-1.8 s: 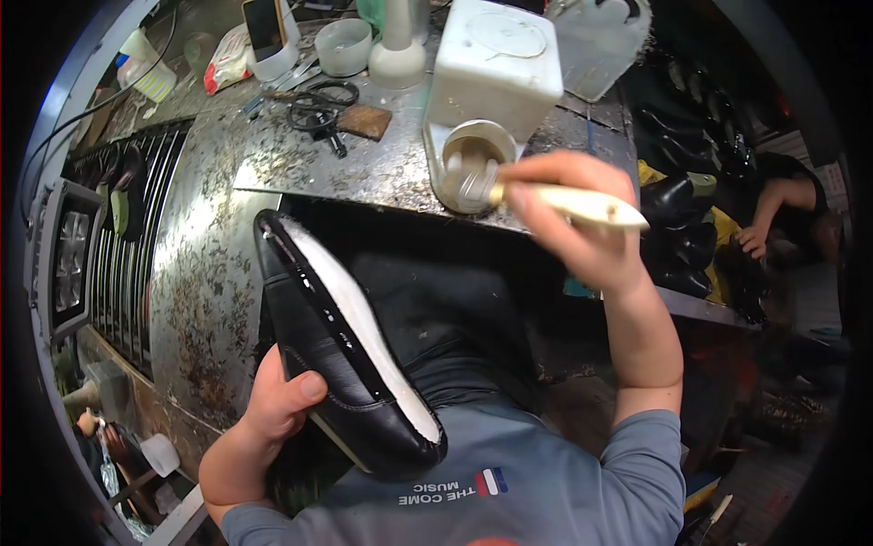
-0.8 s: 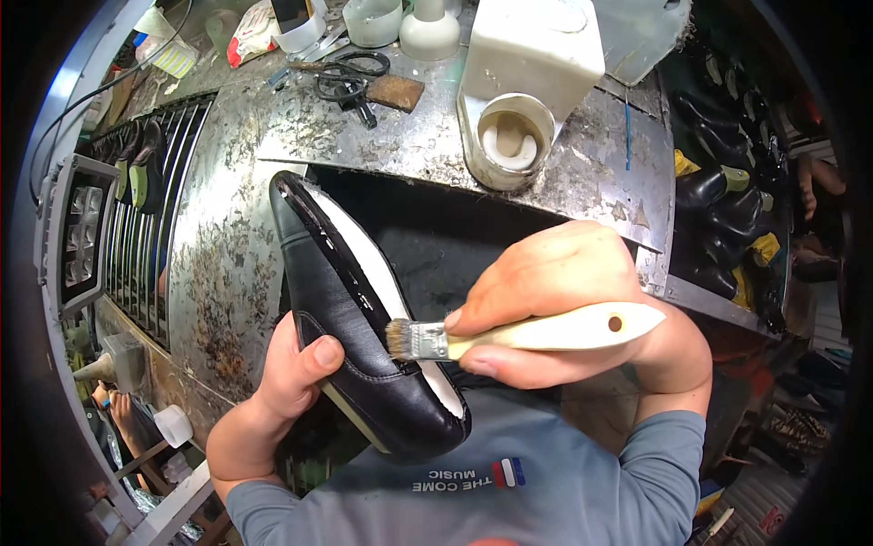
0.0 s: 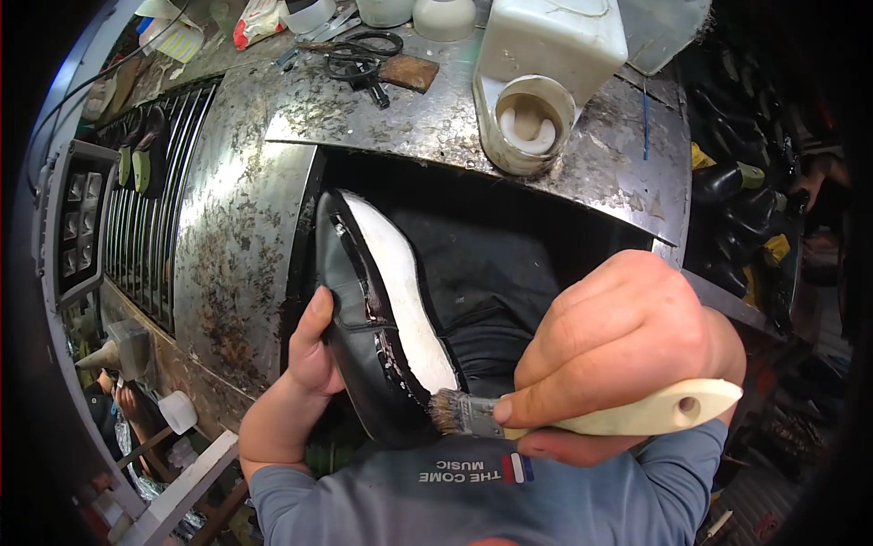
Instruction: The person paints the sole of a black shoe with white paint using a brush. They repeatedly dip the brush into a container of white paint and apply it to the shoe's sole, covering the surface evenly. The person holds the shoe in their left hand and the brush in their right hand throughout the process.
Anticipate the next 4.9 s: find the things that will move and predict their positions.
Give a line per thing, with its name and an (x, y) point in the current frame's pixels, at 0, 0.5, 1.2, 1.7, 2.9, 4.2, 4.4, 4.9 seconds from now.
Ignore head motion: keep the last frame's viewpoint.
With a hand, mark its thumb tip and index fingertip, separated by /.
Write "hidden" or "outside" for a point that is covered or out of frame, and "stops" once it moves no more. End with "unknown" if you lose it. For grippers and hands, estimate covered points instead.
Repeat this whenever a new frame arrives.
paintbrush with pale wooden handle: (580, 414) (558, 383) (499, 308) (523, 283) (554, 219) (778, 128) (840, 212) (668, 207)
black leather shoe with white sole: (385, 321) (406, 330) (389, 375) (386, 363) (152, 139) (170, 120) stops
black leather shoe with white sole: hidden hidden hidden hidden hidden (762, 131) (800, 162) (536, 335)
left hand: (310, 291)/(374, 259) (383, 281)/(460, 269) (404, 311)/(476, 302) (368, 312)/(439, 296) (164, 155)/(141, 154) (229, 256)/(211, 235) (266, 230)/(257, 200) (468, 391)/(535, 280)
right hand: (522, 423)/(515, 408) (492, 399)/(469, 391) (459, 363)/(447, 363) (485, 335)/(462, 319) (546, 238)/(531, 206) (766, 120)/(782, 117) unknown

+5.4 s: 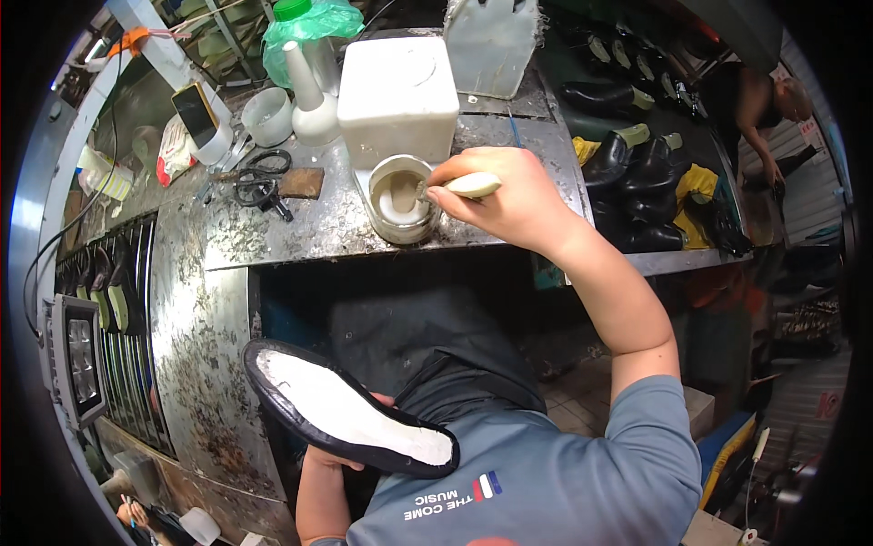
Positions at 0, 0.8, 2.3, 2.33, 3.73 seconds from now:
paintbrush with pale wooden handle: (457, 188) (460, 206) (474, 402) (475, 403) (422, 361)
black leather shoe with white sole: (349, 409) (347, 433) (319, 394) (319, 394) (329, 372)
left hand: (355, 461)/(362, 382) (322, 393)/(289, 384) (287, 386)/(284, 376) (286, 384)/(282, 373) (385, 457)/(342, 373)
right hand: (432, 197)/(440, 185) (439, 210)/(434, 190) (441, 423)/(423, 412) (443, 426)/(424, 414) (400, 376)/(364, 353)

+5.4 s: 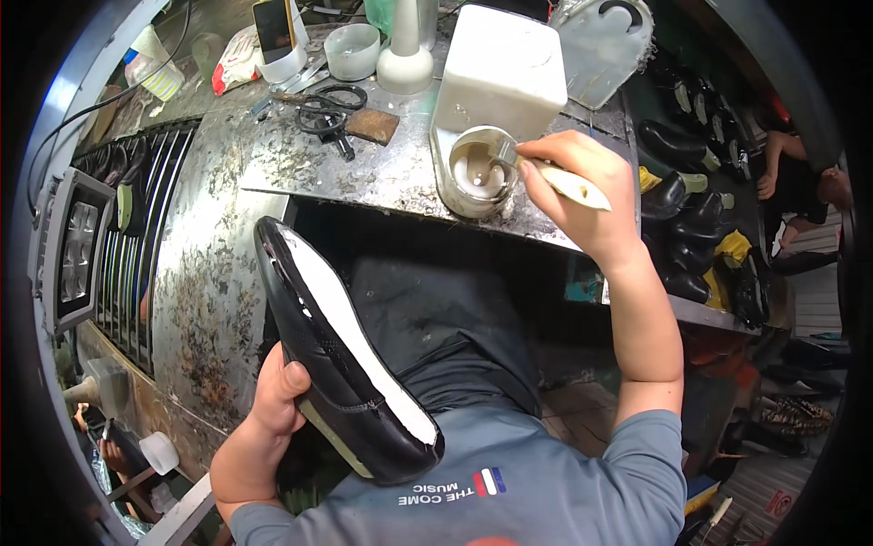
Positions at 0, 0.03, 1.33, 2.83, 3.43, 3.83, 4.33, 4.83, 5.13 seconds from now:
paintbrush with pale wooden handle: (548, 175) (551, 175) (537, 412) (429, 330) (486, 266) (531, 249) (534, 235) (530, 236) (643, 259)
black leather shoe with white sole: (345, 358) (345, 358) (356, 355) (351, 422) (307, 368) (147, 275) (134, 195) (147, 178) (155, 186)
left hand: (292, 369)/(337, 326) (291, 369)/(335, 325) (270, 338)/(329, 311) (407, 360)/(480, 397) (266, 344)/(343, 318) (165, 287)/(145, 270) (135, 204)/(112, 204) (142, 180)/(119, 186) (174, 213)/(160, 197)
right hand: (525, 168)/(526, 155) (527, 165)/(528, 151) (490, 431)/(480, 419) (427, 392)/(393, 384) (496, 296)/(458, 267) (546, 262)/(517, 237) (540, 247)/(524, 227) (530, 253)/(511, 229) (618, 253)/(621, 227)

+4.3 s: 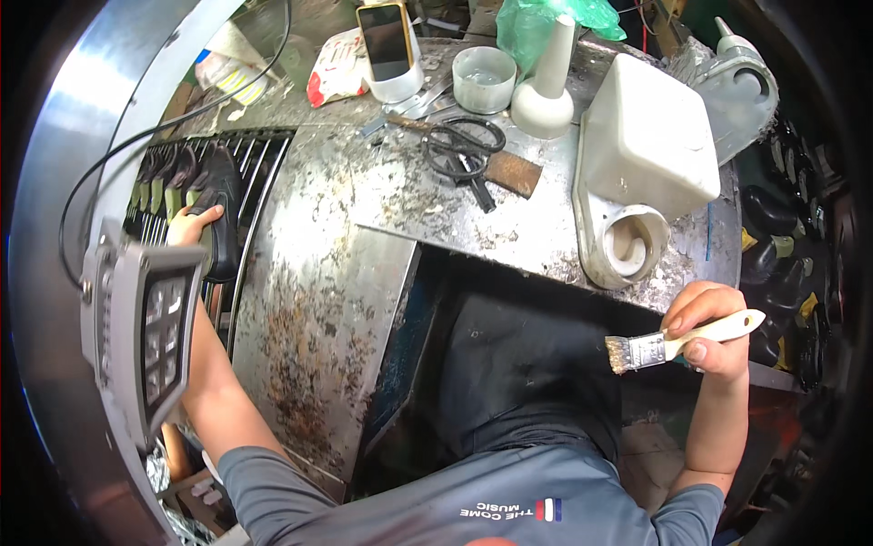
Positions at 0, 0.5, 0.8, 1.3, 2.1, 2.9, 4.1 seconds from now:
paintbrush with pale wooden handle: (682, 341) (677, 340) (744, 348) (772, 267) hidden (695, 278) (666, 399)
black leather shoe with white sole: (218, 212) (234, 192) (241, 223) stops
black leather shoe with white sole: (763, 269) (763, 269) (763, 269) (757, 269) (820, 373) (493, 438) (513, 450)
left hand: (215, 211)/(188, 206) (224, 186)/(196, 187) (265, 230)/(247, 211) (376, 298)/(370, 263) (536, 368)/(531, 315) (466, 497)/(523, 423) (488, 465)/(532, 491)
right hand: (686, 356)/(674, 330) (676, 358)/(660, 327) (727, 341)/(734, 317) (764, 283)/(773, 262) unknown

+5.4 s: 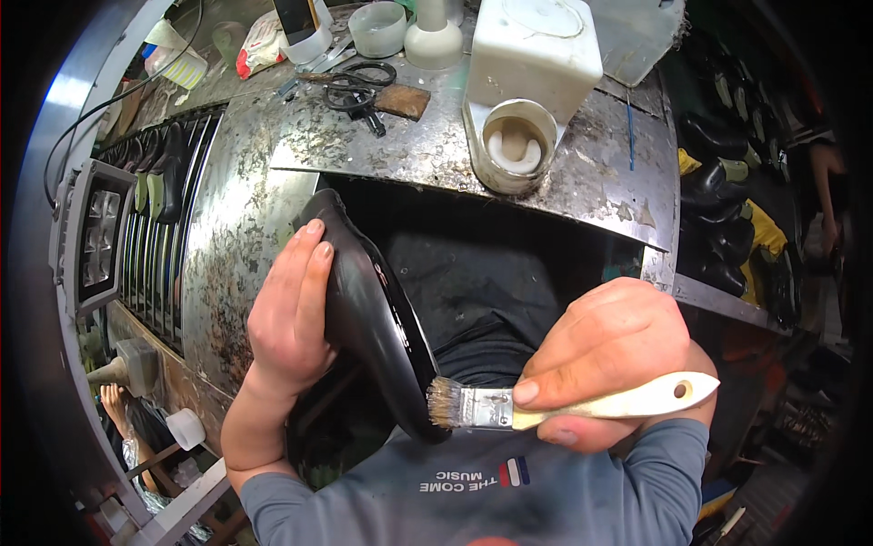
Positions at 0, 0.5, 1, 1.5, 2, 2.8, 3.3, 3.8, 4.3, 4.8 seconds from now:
paintbrush with pale wooden handle: (570, 403) (568, 409) (557, 338) (529, 321) (525, 358) (576, 156) (561, 218) (535, 362) (575, 411) (557, 382)
black leather shoe with white sole: (371, 314) (382, 322) (384, 320) (386, 341) (377, 333) (373, 331) (365, 327) (370, 328) (393, 343) (420, 349)
left hand: (346, 290)/(320, 240) (387, 328)/(344, 248) (421, 425)/(408, 332) (391, 416)/(424, 331) (357, 370)/(403, 308) (340, 360)/(377, 303) (327, 352)/(370, 298) (332, 348)/(375, 296) (321, 313)/(378, 270) (381, 295)/(469, 277)
right hand: (535, 428)/(523, 392) (539, 431)/(524, 396) (507, 346)/(474, 301) (474, 327)/(470, 304) (481, 372)/(478, 352) (553, 150)/(555, 138) (529, 238)/(532, 215) (476, 383)/(472, 365) (517, 430)/(503, 418) (495, 404)/(477, 399)

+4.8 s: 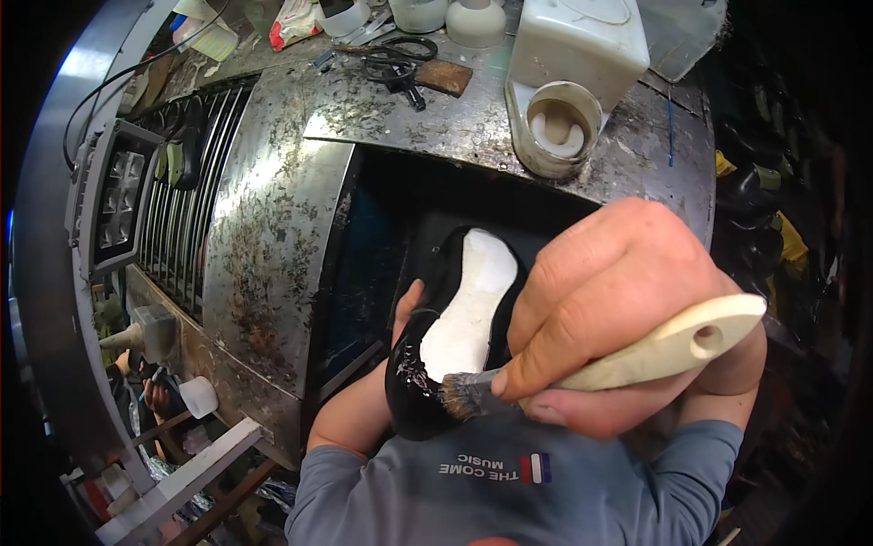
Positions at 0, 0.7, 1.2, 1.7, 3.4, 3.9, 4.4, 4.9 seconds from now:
paintbrush with pale wooden handle: (600, 369) (532, 294) (551, 274) (610, 234) (760, 248) hidden (651, 206) (619, 140)
black leather shoe with white sole: (450, 328) (419, 371) (413, 353) (260, 255) (210, 140) stops
black leather shoe with white sole: hidden hidden hidden hidden (751, 230) (806, 282) (539, 332) (420, 320)
left hand: (414, 269)/(505, 258) (477, 305)/(542, 338) (431, 305)/(499, 337) (259, 273)/(271, 234) (208, 195)/(191, 185) (309, 195)/(298, 157) (462, 403)/(536, 322) (401, 394)/(437, 278)
right hand: (534, 388)/(517, 382) (493, 361)/(481, 357) (517, 324)/(490, 304) (628, 258)/(589, 214) (743, 255)/(761, 239) unknown

